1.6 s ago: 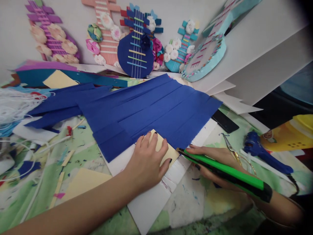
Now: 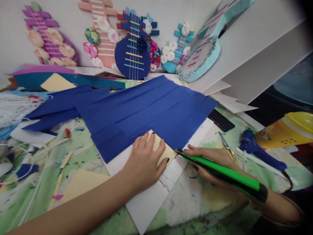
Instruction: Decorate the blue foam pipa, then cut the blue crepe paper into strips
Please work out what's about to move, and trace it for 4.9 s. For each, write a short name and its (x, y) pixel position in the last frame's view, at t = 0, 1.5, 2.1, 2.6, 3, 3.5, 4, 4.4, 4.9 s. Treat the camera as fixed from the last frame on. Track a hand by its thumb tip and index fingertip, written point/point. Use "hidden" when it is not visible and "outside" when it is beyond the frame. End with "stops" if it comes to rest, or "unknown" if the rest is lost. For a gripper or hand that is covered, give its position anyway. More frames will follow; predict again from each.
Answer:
green utility knife: (220, 172) (225, 176) (227, 179) (196, 138) (176, 111) (160, 113) stops
left hand: (166, 158)/(164, 141) (166, 157)/(164, 141) (165, 158)/(164, 141) (166, 158)/(164, 142) (168, 159)/(163, 140) (168, 159)/(162, 139) (168, 158)/(162, 140) (164, 156)/(161, 139) (164, 161)/(158, 139)

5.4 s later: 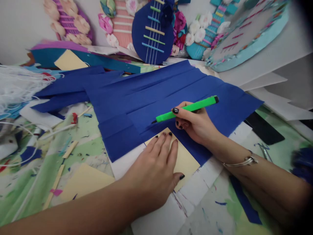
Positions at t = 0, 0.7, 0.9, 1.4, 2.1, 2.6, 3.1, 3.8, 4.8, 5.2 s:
green utility knife: (186, 110) (179, 116) (178, 117) (178, 117) (179, 116) (180, 116) (182, 114) (184, 112) (188, 110) (188, 110)
right hand: (174, 108)/(180, 114) (168, 115)/(172, 123) (167, 116)/(171, 122) (165, 118)/(170, 125) (166, 117)/(171, 123) (168, 116)/(173, 123) (168, 115)/(175, 121) (171, 112)/(177, 119) (175, 110)/(181, 116) (175, 111)/(181, 116)

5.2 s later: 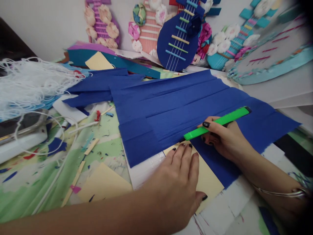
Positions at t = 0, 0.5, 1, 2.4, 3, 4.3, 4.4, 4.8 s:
green utility knife: (216, 123) (219, 122) (220, 122) (220, 121) (220, 122) (221, 120) stops
right hand: (201, 122)/(206, 129) (204, 121)/(208, 127) (207, 119)/(212, 129) (205, 120)/(208, 127) (207, 119)/(211, 129) (207, 119)/(210, 126) stops

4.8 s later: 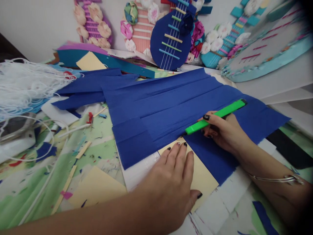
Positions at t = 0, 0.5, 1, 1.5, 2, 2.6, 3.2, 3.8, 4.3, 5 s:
green utility knife: (215, 117) (216, 117) (217, 116) (218, 116) (218, 116) (218, 115) (221, 112) (224, 110) hidden (256, 172)
pale yellow card template: (199, 175) (199, 175) (199, 175) (199, 175) (199, 175) (199, 175) (201, 183) (161, 225) (143, 223) (143, 223)
large blue crepe paper sheet: (182, 108) (182, 108) (182, 108) (182, 108) (182, 108) (182, 108) (182, 108) (182, 108) (181, 117) (182, 114)
right hand: (202, 116)/(205, 124) (203, 117)/(205, 123) (204, 116)/(207, 122) (204, 116)/(207, 121) (205, 116)/(208, 121) (205, 115)/(208, 120) (215, 107)/(220, 114) (220, 105)/(218, 107) unknown

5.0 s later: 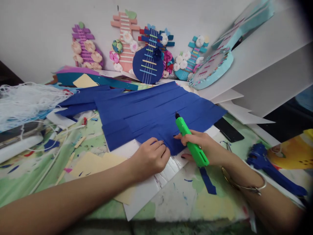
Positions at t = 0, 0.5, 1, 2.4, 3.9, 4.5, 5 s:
green utility knife: (191, 140) (188, 150) (191, 147) (192, 138) (194, 135) (188, 143) (186, 140)
large blue crepe paper sheet: (157, 114) (157, 114) (157, 114) (160, 109) (162, 107) (163, 109) (162, 115)
left hand: (167, 150)/(167, 151) (167, 150)/(167, 151) (165, 149)/(166, 150) (145, 132)/(152, 130) (151, 128)/(154, 127) (149, 134)/(159, 122) (166, 171)/(169, 161)
right hand: (185, 155)/(184, 150) (184, 151)/(181, 156) (186, 149)/(178, 151) (186, 141)/(180, 143) (188, 139)/(182, 140) (183, 146)/(178, 147) (178, 149)/(175, 144)

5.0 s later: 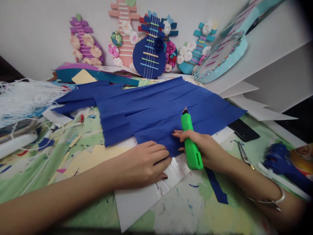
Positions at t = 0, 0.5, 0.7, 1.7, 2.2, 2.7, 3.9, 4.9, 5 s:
green utility knife: (191, 139) (190, 138) (191, 137) (240, 140) stops
large blue crepe paper sheet: (164, 111) (163, 111) (162, 110) (154, 113) (154, 113) (156, 110) stops
gold-handled scissors: (247, 161) (247, 161) (247, 161) (247, 161) (248, 176) hidden (196, 178) (193, 176) (193, 176)
left hand: (168, 175)/(172, 163) (163, 182)/(176, 162) (164, 178)/(175, 161) (155, 154)/(163, 149) (157, 154)/(163, 152) (166, 161)/(169, 158) (170, 168)/(174, 160) stops
right hand: (182, 150)/(179, 143) (182, 150)/(179, 141) (181, 150)/(180, 140) (258, 145)/(243, 137) (253, 181)/(248, 165) unknown

